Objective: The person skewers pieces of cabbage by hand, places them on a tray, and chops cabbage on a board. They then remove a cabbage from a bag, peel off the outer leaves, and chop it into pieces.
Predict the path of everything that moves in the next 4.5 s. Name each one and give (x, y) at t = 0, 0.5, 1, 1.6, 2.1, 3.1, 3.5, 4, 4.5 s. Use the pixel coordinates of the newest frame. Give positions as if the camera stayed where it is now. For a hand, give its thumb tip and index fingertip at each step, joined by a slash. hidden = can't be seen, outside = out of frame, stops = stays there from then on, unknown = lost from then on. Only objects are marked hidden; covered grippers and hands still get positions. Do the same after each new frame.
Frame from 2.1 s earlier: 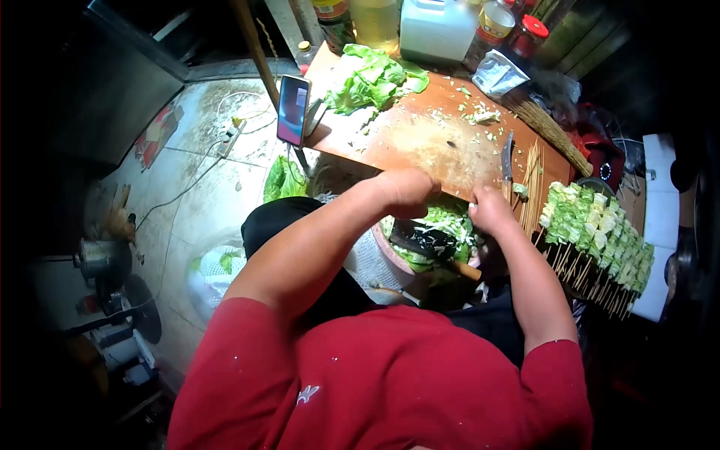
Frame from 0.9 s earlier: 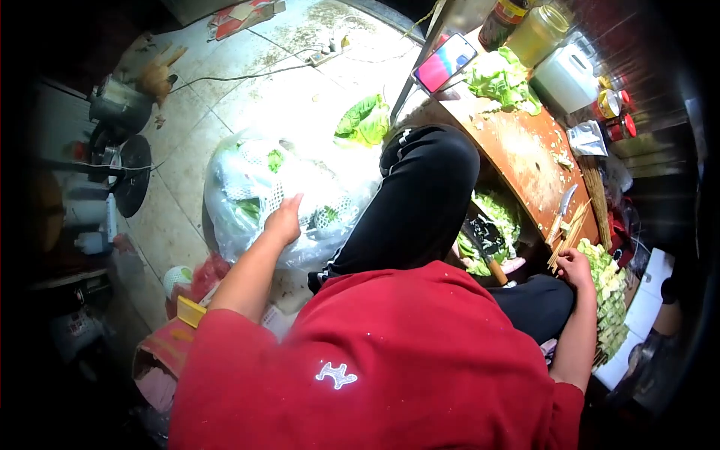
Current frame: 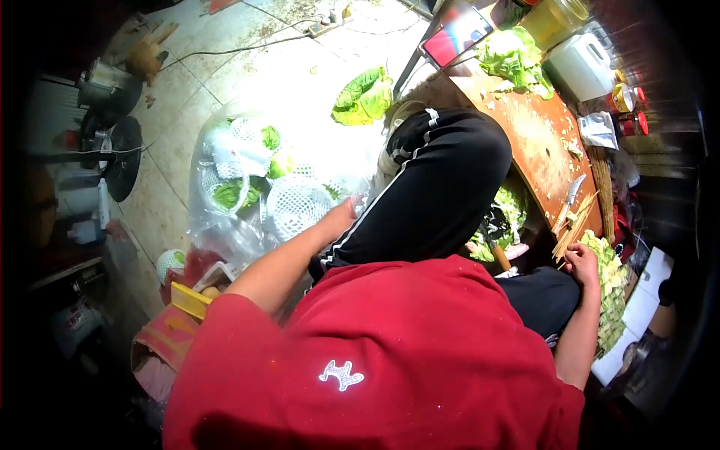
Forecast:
green cabbage head: (334, 195) (334, 195) (336, 203) hidden hidden (336, 205) (331, 206) (281, 172) (265, 121)
white foam net sleeve: (341, 189) (313, 186) hidden hidden hidden hidden hidden (273, 175) (237, 119)
clear plastic bag of cabbages: (276, 191) (299, 187) stops
left hand: (359, 216)/(360, 198) (312, 212)/(309, 200) (335, 224)/(335, 208) (336, 192)/(334, 195) (335, 191)/(334, 194) (322, 220)/(321, 219) (301, 207)/(303, 198) (227, 167)/(225, 141) (155, 134)/(143, 127)

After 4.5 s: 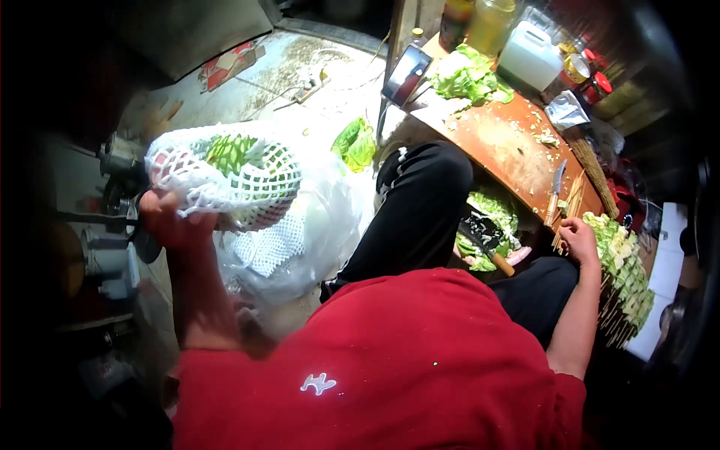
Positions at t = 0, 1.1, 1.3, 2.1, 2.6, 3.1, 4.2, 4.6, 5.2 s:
green cabbage head: (248, 177) (536, 239) (524, 243) (503, 217) (504, 205) (520, 229) (573, 230) (523, 247) (446, 93)
white foam net sleeve: (231, 177) (504, 228) (494, 236) (487, 242) (453, 245) (487, 269) (481, 237) (477, 227) (471, 211)
left hand: (182, 192)/(172, 188) (520, 197)/(509, 182) (523, 227)/(524, 209) (487, 211)/(487, 191) (497, 212)/(509, 191) (501, 246)/(513, 202) (481, 247)/(510, 213) (536, 205)/(530, 216) (388, 76)/(433, 72)
right hand: (562, 230)/(562, 227) (553, 239)/(532, 226) (557, 238)/(535, 224) (546, 234)/(543, 225) (543, 239)/(536, 231) (539, 240)/(527, 221) (591, 257)/(576, 227) (560, 260)/(538, 232) (558, 235)/(542, 218)

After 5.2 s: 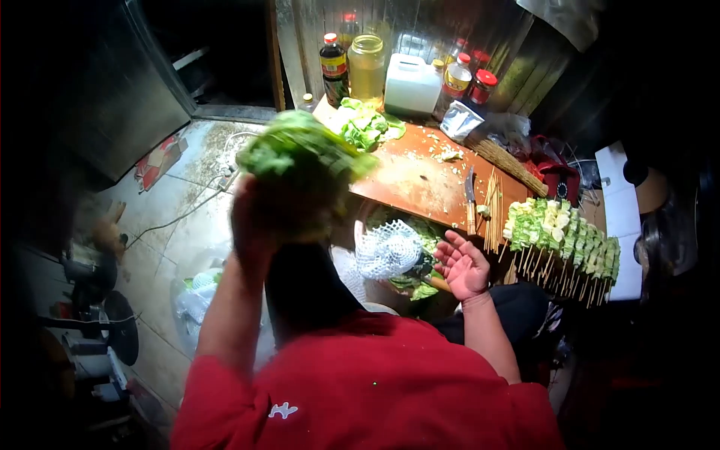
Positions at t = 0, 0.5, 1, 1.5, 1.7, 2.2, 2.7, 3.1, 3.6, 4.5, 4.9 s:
green cabbage head: (297, 171) (219, 141) (231, 132) (234, 138) (234, 139) (232, 135) (223, 138) (217, 134) (228, 140) (219, 164) (208, 168)
white foam net sleeve: (388, 250) (388, 250) (388, 250) (388, 250) (388, 250) (388, 250) (388, 250) (388, 250) (388, 250) (345, 167) (277, 152)
left hand: (244, 177)/(279, 159) (208, 151)/(183, 134) (231, 145)/(195, 122) (210, 142)/(203, 129) (211, 143)/(203, 130) (210, 144)/(195, 129) (199, 144)/(200, 130) (190, 142)/(198, 130) (189, 144)/(199, 130) (189, 163)/(201, 152) (179, 168)/(188, 157)
right hand: (469, 243)/(449, 233) (414, 267)/(409, 265) (407, 281)/(403, 277) (404, 284)/(401, 282) (403, 283)/(401, 281) (402, 287)/(400, 284) (400, 291)/(399, 287) (400, 293)/(400, 288) (403, 296)/(404, 282) (341, 197)/(340, 160) (267, 166)/(264, 126)

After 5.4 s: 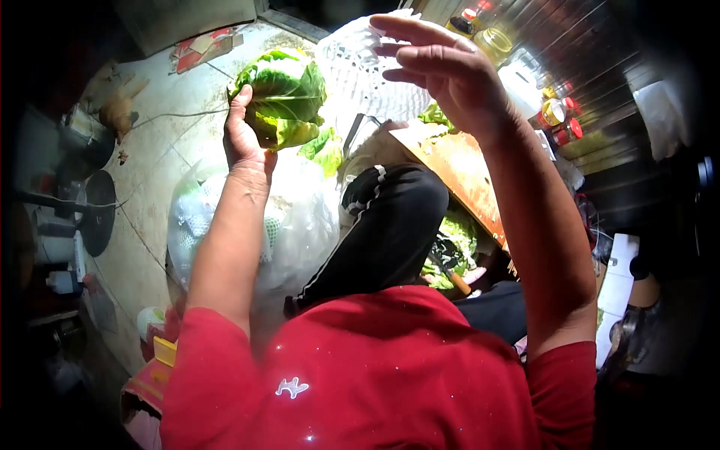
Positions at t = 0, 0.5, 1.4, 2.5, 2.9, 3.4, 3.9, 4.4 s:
green cabbage head: (280, 98) (254, 115) (292, 78) (352, 88) (358, 83) (360, 79) (359, 74) (445, 96)
white foam net sleeve: (369, 71) (334, 84) (386, 69) (442, 257) stops
cleaver with wooden handle: (443, 258) (443, 258) (443, 258) (443, 258) (443, 258) (443, 258) (436, 253) (429, 252)
left hand: (247, 86)/(258, 80) (221, 111)/(234, 99) (254, 69)/(270, 59) (322, 68)/(335, 63) (331, 63)/(344, 60) (333, 61)/(339, 54) (333, 52)/(340, 45) (412, 61)/(439, 66)
right hand: (405, 48)/(377, 23) (365, 52)/(342, 42) (470, 73)/(438, 55) (426, 286)/(427, 280) (420, 294)/(420, 287) (432, 289)/(434, 282) (455, 290)/(459, 279) (459, 291)/(463, 283)

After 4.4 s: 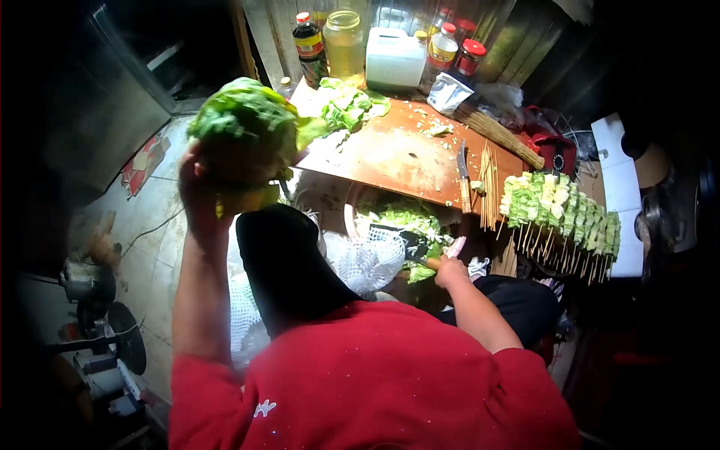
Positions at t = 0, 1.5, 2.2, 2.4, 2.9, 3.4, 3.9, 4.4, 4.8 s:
green cabbage head: (244, 143) (379, 160) (387, 159) (389, 160) (386, 158) (381, 159) (380, 158) (380, 158) (400, 162)
cleaver with wooden handle: (406, 246) (417, 181) (403, 176) (403, 168) (403, 164) (415, 188) (450, 146) stops
left hand: (193, 146)/(225, 123) (384, 167)/(372, 132) (390, 166)/(381, 132) (392, 166)/(383, 133) (392, 167)/(385, 135) (387, 164)/(371, 133) (390, 153)/(364, 125) (388, 156)/(367, 127) (396, 149)/(392, 137)
right hand: (441, 273)/(443, 263) (431, 231)/(432, 223) (412, 218)/(420, 217) (410, 202)/(416, 208) (406, 195)/(412, 202) (418, 231)/(425, 229) (461, 180)/(469, 174) (432, 178)/(428, 157) (430, 222)/(423, 215)

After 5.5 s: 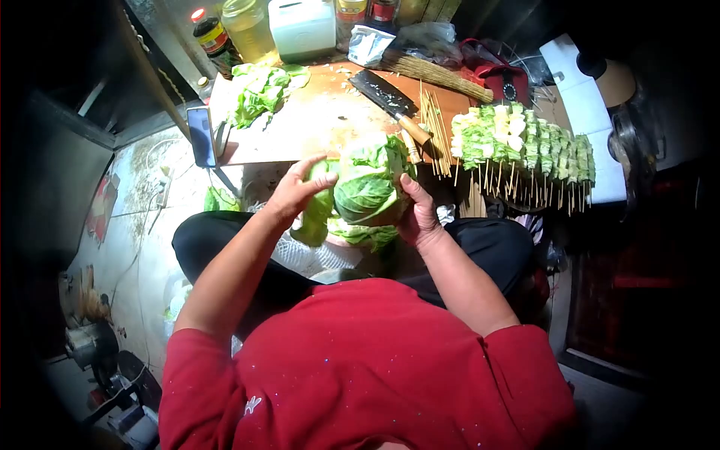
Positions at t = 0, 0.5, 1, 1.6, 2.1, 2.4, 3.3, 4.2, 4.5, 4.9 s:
green cabbage head: (370, 183) (344, 213) (337, 210) (327, 207) (299, 176) (326, 186) (353, 202) (363, 211) (354, 214) (359, 217)
loose outer cabbage leaf: (315, 208) (295, 201) (295, 201) hidden hidden hidden hidden hidden hidden hidden
large outer cabbage leaf: hidden hidden hidden (344, 222) (342, 225) (339, 244) (339, 244) hidden hidden hidden
pale outer cabbage leaf: hidden hidden hidden hidden hidden hidden (302, 200) (313, 237) stops
left hand: (329, 172)/(326, 160) (325, 206)/(325, 193) (313, 203)/(320, 192) (286, 195)/(316, 181) (264, 178)/(293, 164) (299, 186)/(311, 173) (324, 193)/(330, 185) (344, 197)/(342, 177) (334, 192)/(338, 189) (318, 189)/(327, 191)
right hand: (405, 174)/(379, 166) (361, 217)/(364, 187) (372, 210)/(363, 187) (386, 214)/(367, 189) (379, 206)/(375, 184) (359, 207)/(365, 178) (368, 204)/(378, 176) (373, 211)/(378, 181) (370, 213)/(373, 186) (376, 213)/(375, 189)

